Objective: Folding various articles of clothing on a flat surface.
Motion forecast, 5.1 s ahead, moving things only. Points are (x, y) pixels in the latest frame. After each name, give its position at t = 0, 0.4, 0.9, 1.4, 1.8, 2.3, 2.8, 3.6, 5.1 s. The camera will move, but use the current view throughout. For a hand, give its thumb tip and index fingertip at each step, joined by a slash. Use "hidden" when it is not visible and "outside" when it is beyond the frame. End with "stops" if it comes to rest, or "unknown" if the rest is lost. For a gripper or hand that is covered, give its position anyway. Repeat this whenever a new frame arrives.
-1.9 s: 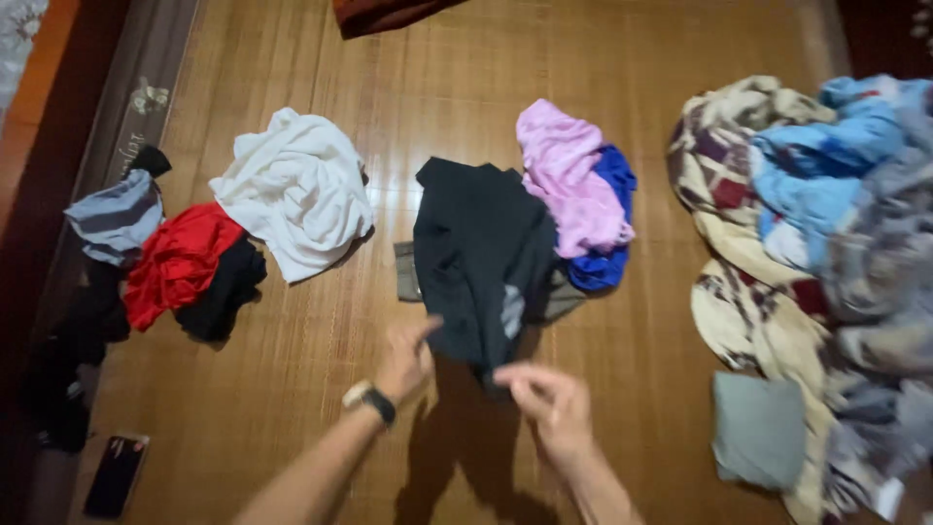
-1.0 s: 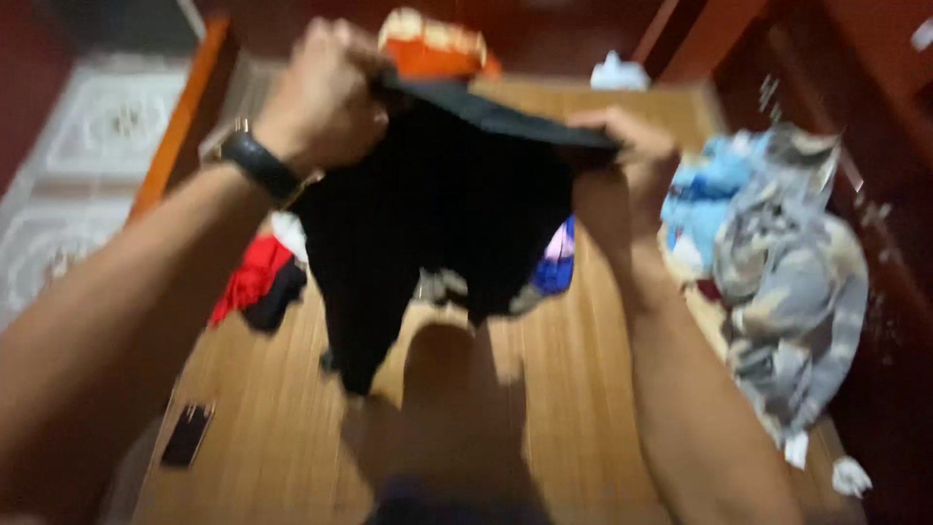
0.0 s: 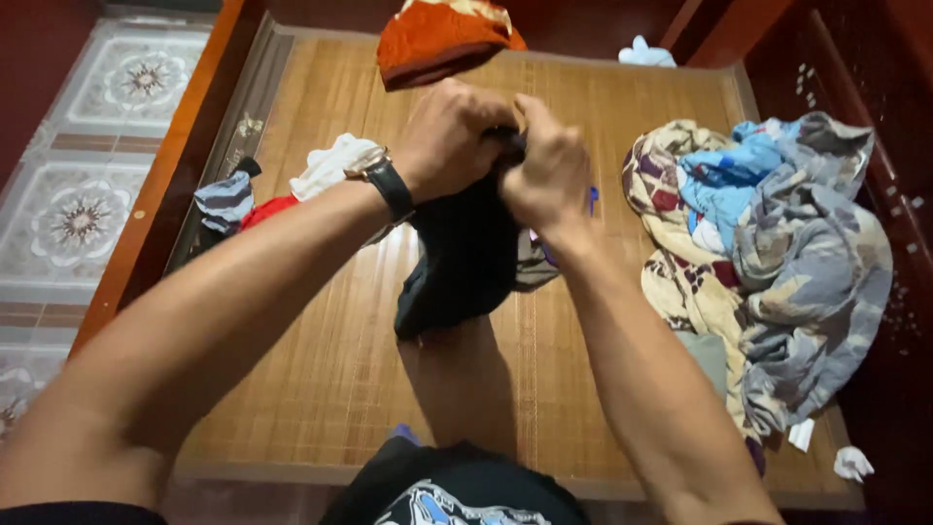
black long-sleeved shirt with lettering: (464, 241) (486, 206) (474, 210) (459, 218) (465, 208) (435, 227) (428, 267) (448, 276) (444, 292)
left hand: (505, 145)/(509, 132) (482, 245)/(481, 202) (388, 227)/(372, 222) (487, 282)/(476, 230) (377, 231)/(385, 212) (395, 238)/(402, 227) (452, 312)/(447, 290) (451, 299)/(451, 261) (434, 324)/(427, 309)
right hand: (518, 161)/(523, 95) (575, 102)/(541, 72) (570, 94)/(568, 110) (513, 131)/(504, 91) (562, 114)/(554, 82) (580, 199)/(570, 184) (582, 276)/(574, 270) (514, 269)/(525, 252) (536, 321)/(551, 293)

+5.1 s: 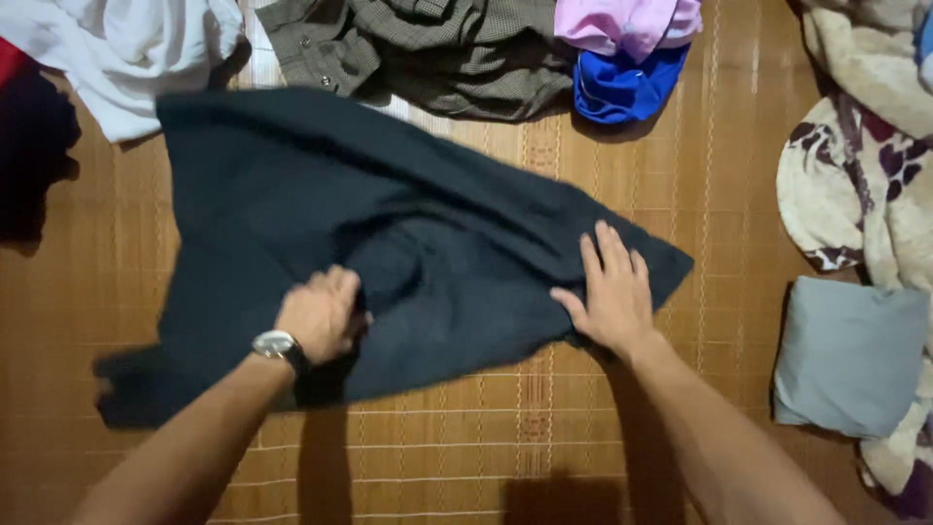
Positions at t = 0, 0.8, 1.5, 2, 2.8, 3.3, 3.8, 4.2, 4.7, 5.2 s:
black long-sleeved shirt with lettering: (372, 248) (421, 307) (443, 254) (434, 252) (425, 253) (428, 241) (426, 236) (421, 235) (430, 290) (433, 291)
left hand: (363, 310)/(347, 279) (363, 337)/(356, 348) (376, 277)/(340, 235) (288, 284)/(269, 289) (177, 175)/(190, 189) (127, 49)/(125, 40) (338, 324)/(335, 263) (302, 448)/(311, 424) (279, 328)/(280, 322) (313, 362)/(331, 290)
right hand: (556, 292)/(589, 234) (619, 349)/(615, 343) (615, 241)/(636, 244) (645, 174)/(637, 185) (679, 184)/(675, 174) (710, 192)/(690, 182) (689, 223)/(659, 236) (623, 366)/(623, 328) (639, 337)/(633, 296) (625, 315)/(629, 298)

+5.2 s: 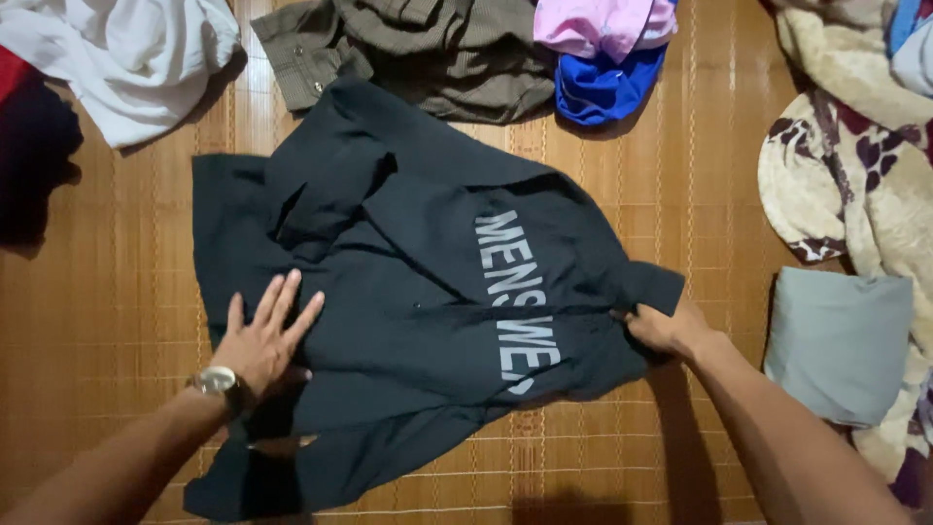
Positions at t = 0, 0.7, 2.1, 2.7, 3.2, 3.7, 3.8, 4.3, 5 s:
black long-sleeved shirt with lettering: (423, 292) (411, 237) (423, 232) (435, 219) (433, 211) (434, 215) (432, 209) (434, 215) (450, 234)
left hand: (303, 365)/(320, 293) (333, 300)/(333, 246) (355, 463)/(363, 456) (282, 256)/(243, 255) (258, 321)/(258, 303) (245, 262)/(217, 234) (238, 232)/(205, 211) (282, 355)/(293, 336) (345, 327)/(355, 266)
right hand: (615, 313)/(619, 296) (611, 256)/(636, 235) (630, 310)/(632, 299) (636, 240)/(657, 226) (621, 269)/(612, 256) (636, 208)/(644, 202) (628, 196)/(655, 181) (686, 240)/(723, 256) (584, 314)/(587, 265)

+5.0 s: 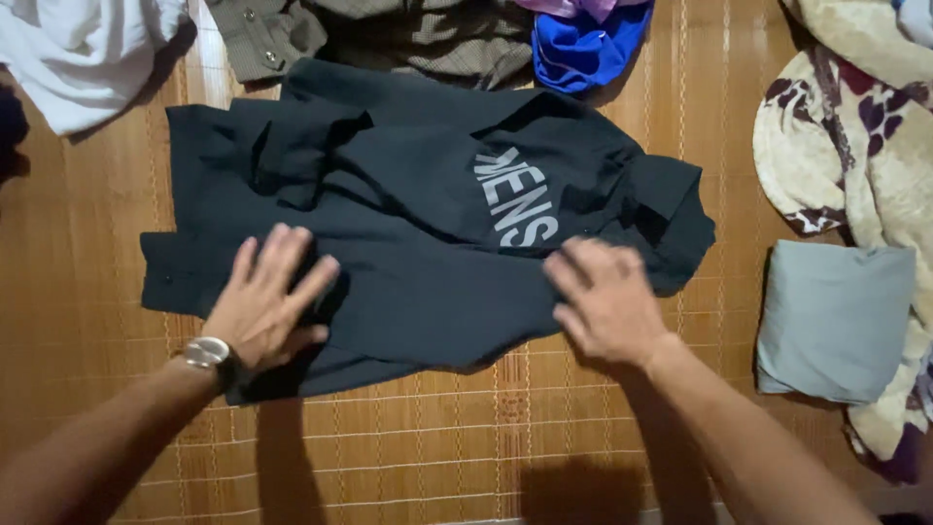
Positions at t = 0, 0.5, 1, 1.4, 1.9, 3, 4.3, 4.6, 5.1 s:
black long-sleeved shirt with lettering: (423, 233) (427, 267) (424, 272) (404, 279) (401, 289) (428, 246) (399, 251) (400, 250) (408, 253)
left hand: (319, 334)/(326, 270) (296, 247)/(264, 184) (259, 171)/(252, 157) (29, 83)/(42, 54) (122, 224)/(120, 222) (225, 103)/(167, 46) (270, 295)/(237, 216) (301, 358)/(300, 286) (303, 366)/(296, 285)
right hand: (563, 309)/(564, 259) (612, 235)/(629, 219) (608, 206)/(655, 173) (631, 203)/(651, 204) (637, 224)/(644, 208) (599, 169)/(617, 154) (567, 244)/(592, 172) (582, 298)/(600, 231) (546, 256)/(570, 192)

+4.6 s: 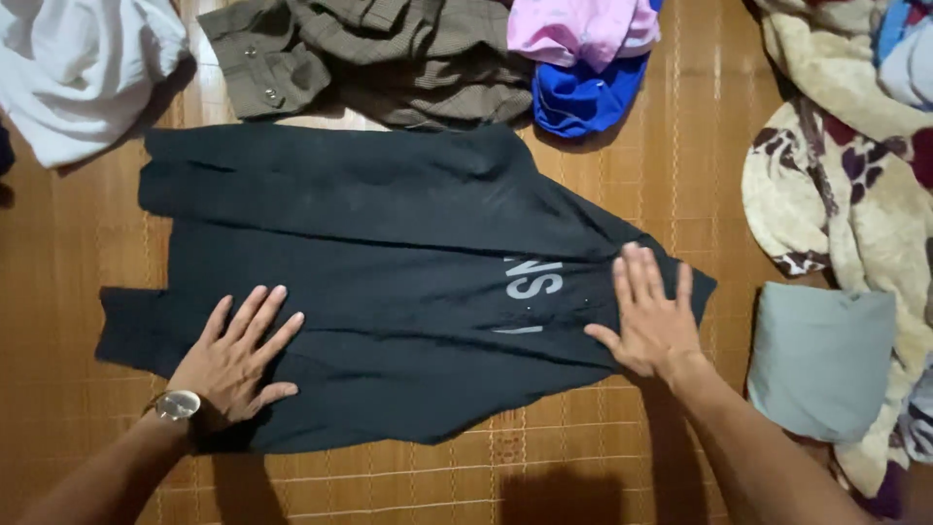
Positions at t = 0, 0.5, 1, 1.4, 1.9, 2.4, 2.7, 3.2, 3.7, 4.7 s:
left hand: (297, 387)/(299, 312) (299, 395)/(294, 312) (304, 399)/(300, 312) (276, 257)/(233, 181) (212, 193)/(193, 145) (263, 248)/(239, 233) (203, 135)/(190, 155) (321, 259)/(291, 214) (205, 118)/(162, 89) (308, 409)/(318, 319)
right hand: (582, 327)/(600, 260) (546, 284)/(570, 221) (566, 285)/(590, 212) (489, 247)/(514, 168) (498, 251)/(529, 192) (498, 248)/(531, 187) (499, 248)/(533, 188) (501, 250)/(535, 189) (503, 256)/(538, 196) (565, 376)/(587, 344)

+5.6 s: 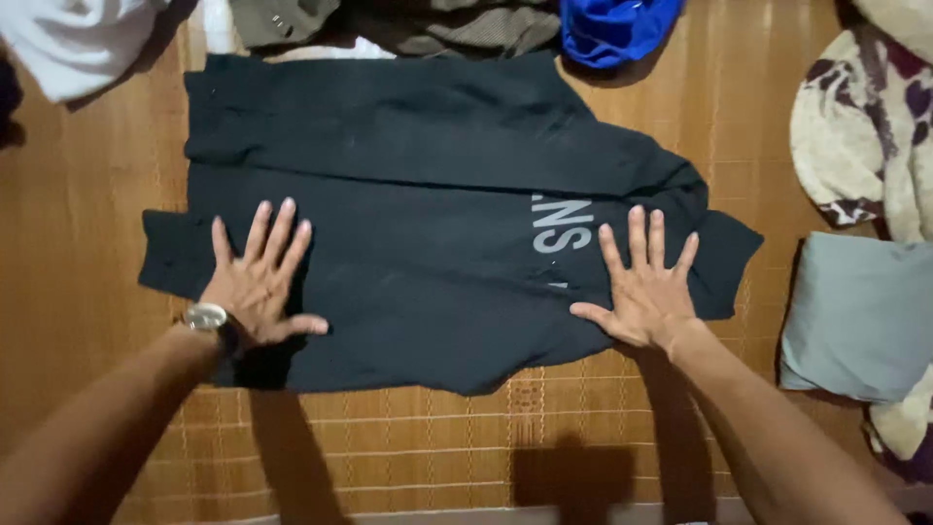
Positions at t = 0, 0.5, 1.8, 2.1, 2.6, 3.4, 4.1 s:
black long-sleeved shirt with lettering: (437, 222) (432, 224) (443, 183) (442, 184) (434, 184) (446, 183) (446, 170)
left hand: (327, 323)/(301, 220) (316, 324)/(303, 228) (220, 191)/(181, 197) (237, 243)/(178, 243) (177, 260)/(167, 276) (189, 226)/(162, 233) (205, 200)/(188, 178)
right hand: (572, 310)/(606, 228) (586, 305)/(617, 222) (648, 231)/(671, 224) (663, 263)/(691, 236) (728, 279)/(729, 249) (738, 273)/(766, 279) (685, 222)/(702, 222)

